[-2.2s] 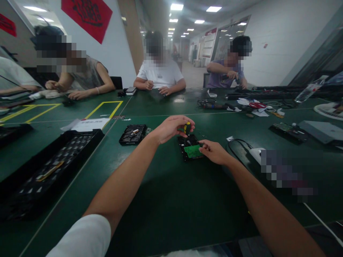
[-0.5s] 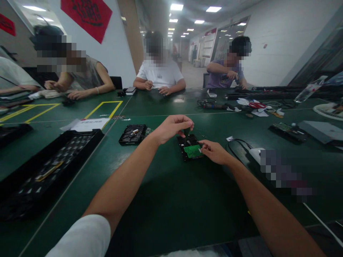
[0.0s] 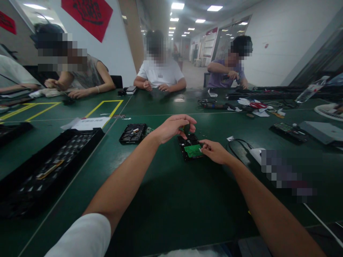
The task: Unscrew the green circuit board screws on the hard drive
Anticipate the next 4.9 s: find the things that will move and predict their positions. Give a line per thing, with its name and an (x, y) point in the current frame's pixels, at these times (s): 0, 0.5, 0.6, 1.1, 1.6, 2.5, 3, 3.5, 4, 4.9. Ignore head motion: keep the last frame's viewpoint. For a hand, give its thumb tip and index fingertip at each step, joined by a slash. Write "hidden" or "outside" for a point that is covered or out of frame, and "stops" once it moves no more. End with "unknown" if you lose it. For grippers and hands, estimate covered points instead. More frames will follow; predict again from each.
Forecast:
left hand: (191, 121)/(195, 124) (192, 122)/(189, 122) (191, 121)/(191, 122) (192, 119)/(192, 122) (192, 120)/(191, 122) (191, 117)/(194, 123) (197, 126)/(189, 126) (192, 121)/(194, 123) stops
right hand: (201, 149)/(198, 142) (201, 149)/(197, 143) (202, 150)/(197, 143) (202, 150)/(197, 143) (201, 149)/(197, 143) (201, 149)/(198, 143) (200, 149)/(197, 143) (198, 162)/(196, 143) stops

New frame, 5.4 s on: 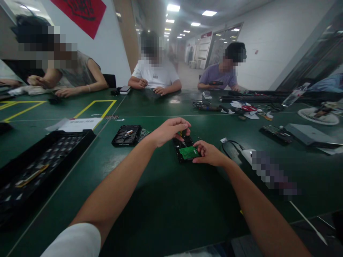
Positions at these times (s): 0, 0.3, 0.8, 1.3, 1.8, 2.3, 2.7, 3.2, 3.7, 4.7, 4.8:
left hand: (190, 125)/(191, 127) (191, 126)/(183, 126) (187, 121)/(190, 124) (190, 126)/(183, 126) (192, 127)/(187, 129) (188, 121)/(188, 128) (189, 123)/(185, 128) (189, 124)/(188, 128) (189, 125)/(185, 126) (190, 124)/(187, 128) (188, 122)/(189, 128)
right hand: (194, 162)/(194, 147) (194, 162)/(194, 147) (194, 162)/(193, 147) (193, 158)/(193, 147) (194, 151)/(195, 147) unknown

